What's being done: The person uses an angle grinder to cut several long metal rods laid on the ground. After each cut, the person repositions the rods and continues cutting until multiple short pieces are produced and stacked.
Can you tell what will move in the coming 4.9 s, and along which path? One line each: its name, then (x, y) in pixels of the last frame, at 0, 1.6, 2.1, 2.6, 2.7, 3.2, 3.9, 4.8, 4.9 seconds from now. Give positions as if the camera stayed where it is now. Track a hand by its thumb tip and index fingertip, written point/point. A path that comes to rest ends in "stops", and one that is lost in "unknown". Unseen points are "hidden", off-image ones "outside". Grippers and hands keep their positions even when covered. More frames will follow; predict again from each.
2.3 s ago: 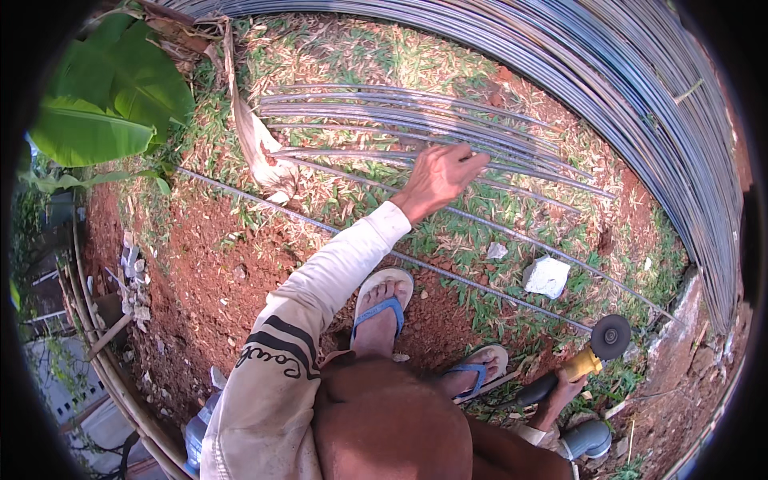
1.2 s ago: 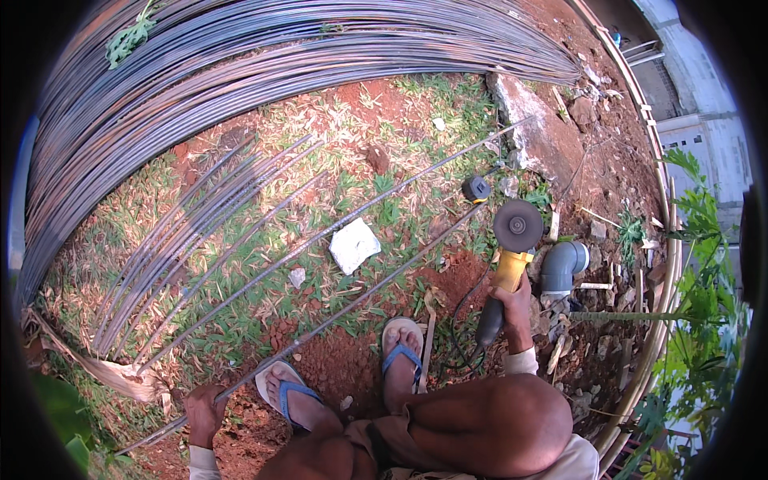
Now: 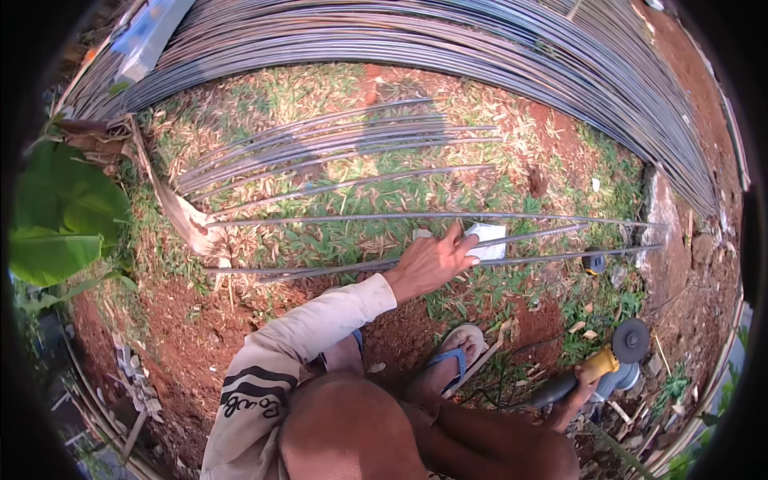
yellow and black angle grinder: (598, 365) hidden hidden (589, 337) (583, 338) (564, 330) (528, 292) stops
short steel rebar rod: (426, 256) (338, 259) (338, 259) (349, 261) (349, 260) (356, 247) stops
long steel rebar rod: (438, 264) (415, 260) (415, 261) (426, 263) (431, 262) (437, 248) (426, 250) stops
left hand: (471, 264)/(468, 239) (388, 261)/(383, 254) (388, 261)/(381, 257) (387, 267)/(372, 259) (388, 267)/(370, 260) (389, 254)/(371, 249) stops

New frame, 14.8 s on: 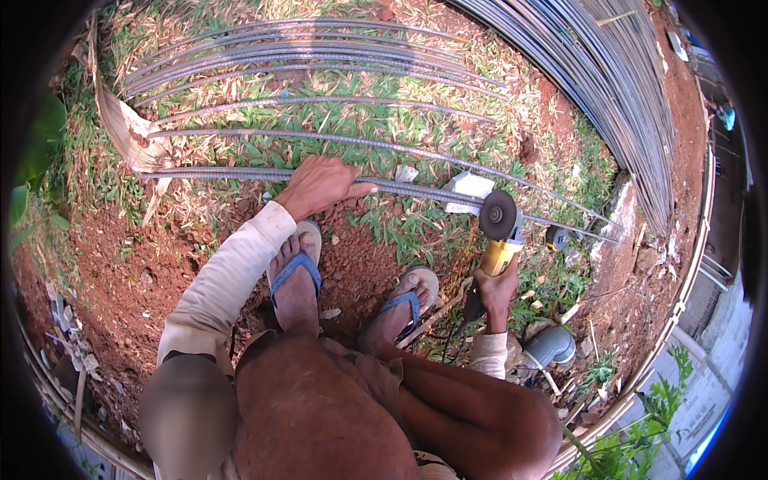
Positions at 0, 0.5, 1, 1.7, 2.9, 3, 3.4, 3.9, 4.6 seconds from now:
yellow and black angle grinder: (497, 257) (496, 255) (495, 257) (496, 255) (505, 271) (516, 274) (537, 279) (545, 289) (523, 303)
short steel rebar rod: (319, 175) (319, 174) (320, 175) (320, 174) (320, 177) (323, 178) (339, 186) stops
left hand: (372, 191)/(343, 181) (373, 191)/(344, 183) (373, 191)/(344, 183) (373, 191)/(344, 184) (369, 191)/(346, 179) (366, 190)/(347, 175) (447, 291)/(451, 264) (448, 319)/(460, 295) (393, 223)/(400, 207)
right hand: (478, 268)/(497, 251) (479, 267)/(499, 248) (479, 269)/(501, 251) (479, 266)/(499, 249) (478, 284)/(497, 263) (486, 284)/(504, 267) (513, 282)/(511, 277) (513, 288)/(509, 284) (497, 303)/(505, 299)

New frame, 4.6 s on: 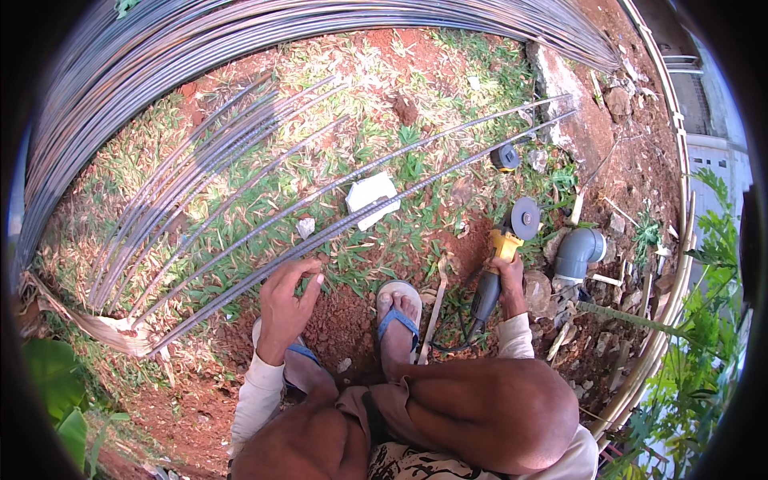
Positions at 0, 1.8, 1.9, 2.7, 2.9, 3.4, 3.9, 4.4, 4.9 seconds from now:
long steel rebar rod: (342, 228) (342, 228) (341, 228) (340, 244) (344, 247) (338, 141) (212, 274) (209, 207) (222, 185)
short steel rebar piece: hidden hidden hidden hidden hidden hidden (523, 147) (455, 155) (396, 133)
left hand: (319, 279)/(314, 263) (277, 275)/(270, 272) (276, 276)/(269, 272) (219, 319)/(202, 325) (223, 322)/(206, 335) (210, 316)/(201, 346) (141, 329)/(124, 348) (170, 239)/(159, 250) (210, 201)/(209, 192)
right hand: (490, 258)/(498, 247) (474, 223)/(490, 200) (465, 210)/(479, 186) (435, 211)/(460, 195) (434, 209)/(464, 194) (431, 144)/(470, 152) (458, 166)/(498, 155) (380, 210)/(405, 191) (328, 176)/(343, 158)

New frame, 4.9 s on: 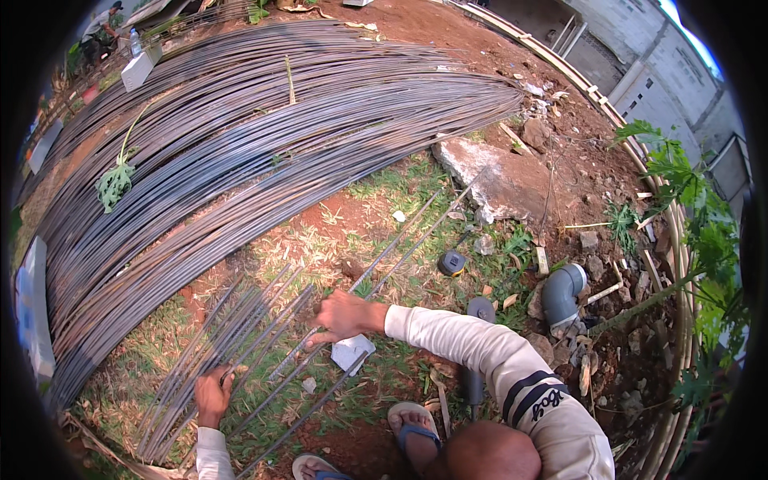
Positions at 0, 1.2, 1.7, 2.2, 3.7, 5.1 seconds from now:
short steel rebar rod: (302, 419) (302, 419) (302, 419) (302, 419) (302, 419) (307, 445)
long steel rebar rod: (236, 362) (244, 383) stops
long steel rebar rod: (310, 358) (324, 343) (326, 345) (326, 352) (256, 433) (301, 447)
short steel rebar piece: hidden hidden hidden hidden (376, 306) (386, 274)
left hand: (230, 376)/(227, 370) (267, 416)/(256, 412) (244, 423)/(238, 430) (237, 449)/(227, 465) (293, 411)/(284, 413) (286, 466)/(275, 462)
right hand: (311, 343)/(319, 324) (403, 280)/(400, 251) (406, 282)/(413, 265) (398, 296)/(423, 276) (363, 330)/(376, 310) (369, 278)/(347, 275)

